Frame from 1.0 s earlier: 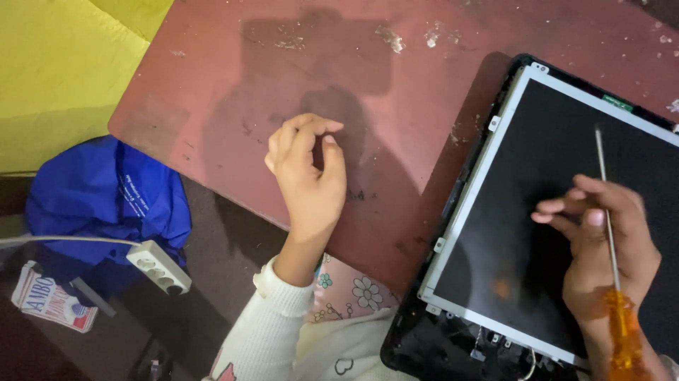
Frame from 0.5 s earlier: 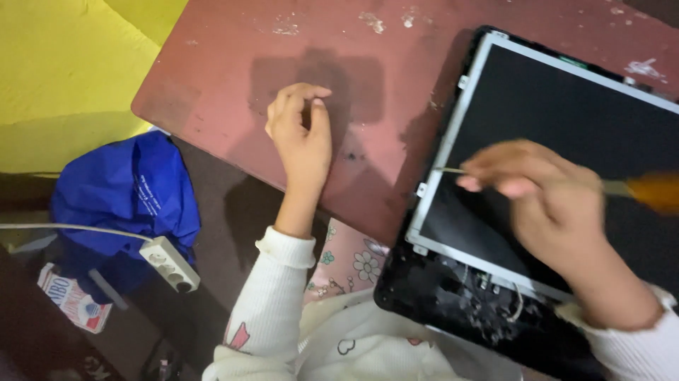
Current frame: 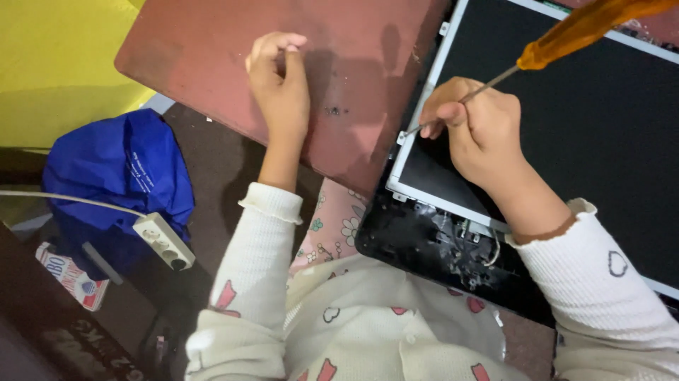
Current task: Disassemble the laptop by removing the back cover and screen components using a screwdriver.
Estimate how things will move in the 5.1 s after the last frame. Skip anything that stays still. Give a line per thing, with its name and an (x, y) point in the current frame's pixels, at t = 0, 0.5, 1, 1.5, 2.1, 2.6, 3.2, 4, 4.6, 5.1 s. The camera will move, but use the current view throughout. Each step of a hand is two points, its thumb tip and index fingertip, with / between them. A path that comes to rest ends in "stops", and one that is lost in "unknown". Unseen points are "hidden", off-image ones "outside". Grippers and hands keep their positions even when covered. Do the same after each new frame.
orange-handled screwdriver: (522, 65) (513, 75) (518, 61) (519, 70) (510, 75) (453, 88) (470, 87) (489, 85) (456, 90) (459, 85)
left hand: (288, 53)/(304, 47) (485, 48)/(420, 74) (528, 74)/(568, 28) (540, 84)/(567, 27) (516, 89)/(546, 44) (496, 112)/(498, 73) (482, 102)/(507, 59) (497, 86)/(521, 52) (487, 94)/(472, 79) (479, 98)/(488, 50)
right hand: (452, 108)/(426, 121) (449, 113)/(426, 128) (447, 114)/(451, 132) (445, 115)/(433, 116) (441, 120)/(419, 121) (420, 121)/(413, 129) (427, 116)/(433, 130) (424, 125)/(426, 134) (432, 128)/(432, 135) (432, 130)/(428, 136)

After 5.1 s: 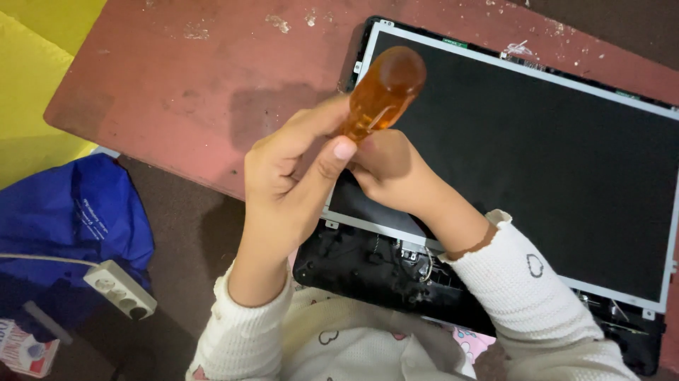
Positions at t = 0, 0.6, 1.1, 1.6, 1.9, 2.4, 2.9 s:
orange-handled screwdriver: (359, 124) (358, 145) (341, 118) (352, 91) (344, 95) (357, 108) (333, 122)
left hand: (350, 142)/(356, 100) (381, 163)/(368, 121) (335, 144)/(337, 133) (323, 146)/(337, 131) (331, 147)/(324, 148) (327, 151)/(341, 144) (340, 154)/(324, 152)
right hand: (356, 160)/(352, 167) (357, 169)/(329, 160) (336, 160)/(331, 157) (339, 152)/(338, 155) (345, 155)/(348, 161) (343, 157)/(345, 167) (342, 156)/(337, 165)

